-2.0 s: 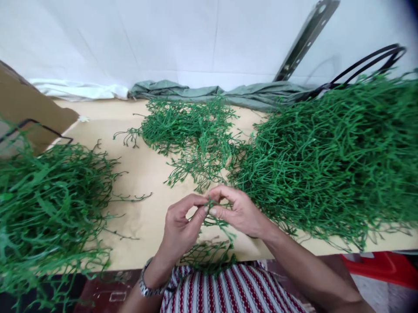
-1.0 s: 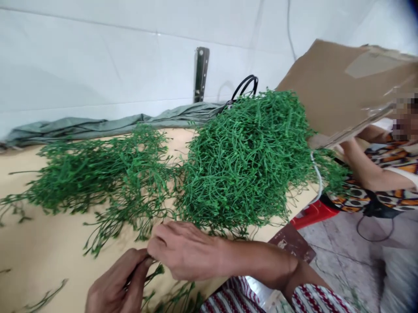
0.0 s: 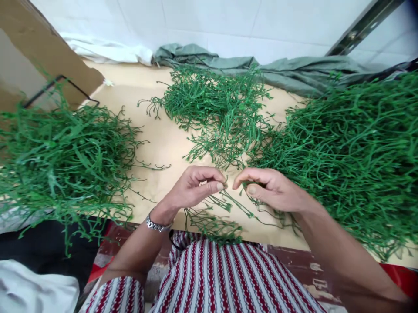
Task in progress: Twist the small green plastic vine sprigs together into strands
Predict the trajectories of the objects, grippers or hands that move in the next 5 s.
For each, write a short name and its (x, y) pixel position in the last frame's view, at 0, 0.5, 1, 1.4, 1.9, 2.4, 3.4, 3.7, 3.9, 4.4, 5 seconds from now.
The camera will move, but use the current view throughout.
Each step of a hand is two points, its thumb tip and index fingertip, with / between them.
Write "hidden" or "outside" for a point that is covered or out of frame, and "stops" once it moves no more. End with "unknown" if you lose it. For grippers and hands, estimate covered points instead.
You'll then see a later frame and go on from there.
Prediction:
branched green plastic vine sprig: (212, 213) (213, 212) (212, 208) (210, 205) (204, 200) (204, 198) (205, 205) (205, 207) (206, 209) (211, 211) (222, 231)
small bunch of green plastic stems: (248, 186) (236, 192) (224, 189) (226, 194) (240, 178) (230, 185) (230, 188) (230, 188) (231, 188) (232, 190) hidden
left hand: (226, 185)/(225, 189) (227, 185)/(228, 188) (222, 177)/(218, 182) (217, 168)/(212, 171) (214, 164)/(212, 165) (208, 169)/(211, 162) (210, 181)/(208, 182) (214, 184)/(210, 184) (213, 185)/(211, 188) (220, 190)/(217, 197) (219, 227)/(211, 240)
right hand: (242, 187)/(232, 190) (224, 192)/(232, 201) (220, 193)/(217, 201) (227, 197)/(230, 208) (237, 178)/(225, 175) (222, 185)/(216, 182) (222, 189)/(218, 186) (220, 189)/(212, 181) (220, 188)/(215, 186) (222, 190)/(220, 195) (232, 223)/(238, 232)

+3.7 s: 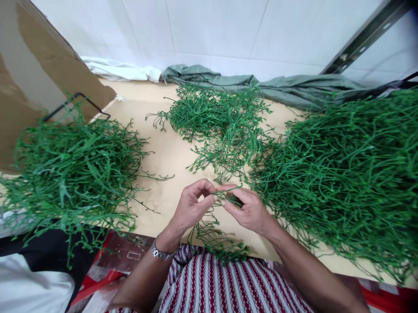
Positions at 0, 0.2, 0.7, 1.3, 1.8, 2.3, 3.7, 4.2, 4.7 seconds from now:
branched green plastic vine sprig: (209, 219) (210, 222) (215, 224) (226, 245) (231, 257) (233, 257) hidden hidden (233, 234)
left hand: (217, 196)/(214, 196) (217, 196)/(215, 200) (224, 202)/(221, 210) (223, 240)/(215, 255) (226, 254)/(207, 262) (228, 255)/(212, 267) (214, 311)/(216, 284) unknown
right hand: (223, 201)/(216, 193) (224, 200)/(219, 198) (226, 202)/(224, 207) (236, 236)/(242, 247) (237, 253)/(249, 261) (241, 249)/(249, 263) unknown

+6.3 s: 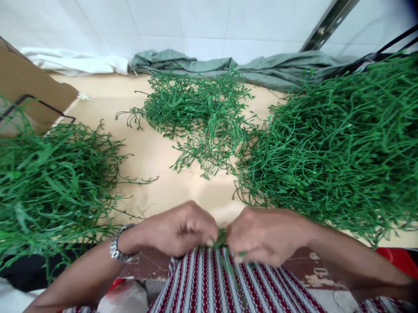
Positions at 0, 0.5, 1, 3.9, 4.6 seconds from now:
branched green plastic vine sprig: (222, 248) (193, 209) (202, 212) (220, 209) (210, 213)
small bunch of green plastic stems: (242, 255) (247, 187) (225, 191) (270, 183) (233, 197)
left hand: (209, 236)/(204, 253) (196, 187)/(201, 180) (202, 193)/(200, 186) (222, 200)/(215, 205) (217, 195)/(212, 192)
right hand: (240, 255)/(263, 256) (229, 191)/(234, 196) (208, 194)/(203, 192) (253, 183)/(252, 192) (221, 196)/(217, 198)

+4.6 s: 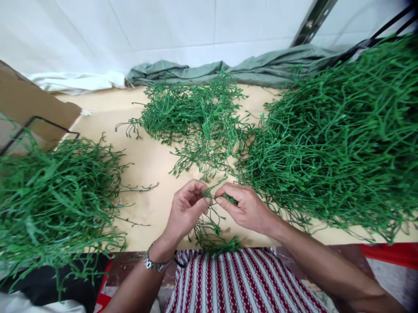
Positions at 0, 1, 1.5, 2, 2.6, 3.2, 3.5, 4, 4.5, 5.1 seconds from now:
branched green plastic vine sprig: (208, 217) (221, 225) (225, 227) (223, 230) (218, 229) (201, 218) (202, 216) (207, 213) (209, 211) (193, 207)
small bunch of green plastic stems: (230, 199) (236, 213) (239, 220) (246, 218) (239, 215) (242, 197) (230, 201) (230, 204) (229, 211) (242, 204)
left hand: (213, 198)/(209, 196) (223, 207)/(221, 217) unknown
right hand: (218, 199)/(214, 201) (226, 209)/(225, 210) (228, 233)/(231, 231) (234, 234)/(235, 234) (220, 219)/(233, 228) (242, 192)/(242, 203) (214, 203)/(213, 198) (217, 206)/(219, 208) (216, 209)/(211, 215) (231, 205)/(234, 214)

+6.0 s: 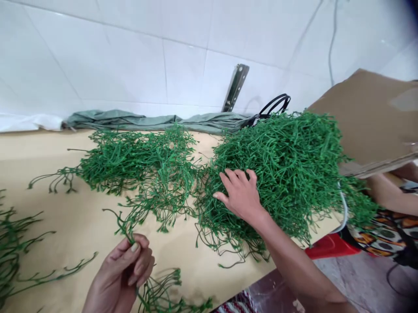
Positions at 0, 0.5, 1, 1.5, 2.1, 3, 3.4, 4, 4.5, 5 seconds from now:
branched green plastic vine sprig: (140, 270) (140, 275) (146, 269) (141, 249) (146, 280) (165, 264) (162, 271) (162, 285) outside (140, 266)
left hand: (145, 241)/(145, 244) (136, 241)/(138, 241) (130, 250)/(135, 258) (93, 268)/(98, 254) (154, 288)/(148, 291) (162, 268)/(167, 277) (155, 275)/(160, 284) (170, 286)/(170, 300) outside (152, 258)/(152, 259)
right hand: (217, 189)/(221, 174) (233, 191)/(227, 186) (163, 281)/(167, 284) (172, 260)/(188, 264) (156, 282)/(173, 289) (165, 267)/(160, 270) (173, 268)/(172, 274) (162, 299)/(174, 299) outside (163, 255)/(162, 255)

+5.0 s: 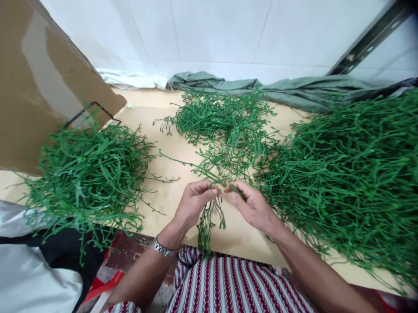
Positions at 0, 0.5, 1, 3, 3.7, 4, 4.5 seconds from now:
branched green plastic vine sprig: (210, 193) (218, 200) (217, 207) (234, 204) (238, 205) (232, 207) (216, 186)
small bunch of green plastic stems: (236, 190) (232, 197) (231, 204) hidden (242, 198) (242, 192) (243, 182)
left hand: (221, 192)/(220, 193) (226, 198)/(223, 188) (223, 206)/(220, 211) (236, 184)/(227, 197) (238, 183)/(228, 199) (224, 173)/(219, 189) (217, 174)/(219, 182)
right hand: (227, 194)/(224, 195) (225, 200)/(227, 208) (226, 203)/(227, 210) (238, 199)/(248, 208) (241, 199)/(240, 211) (236, 212)/(234, 222) (240, 183)/(235, 189)

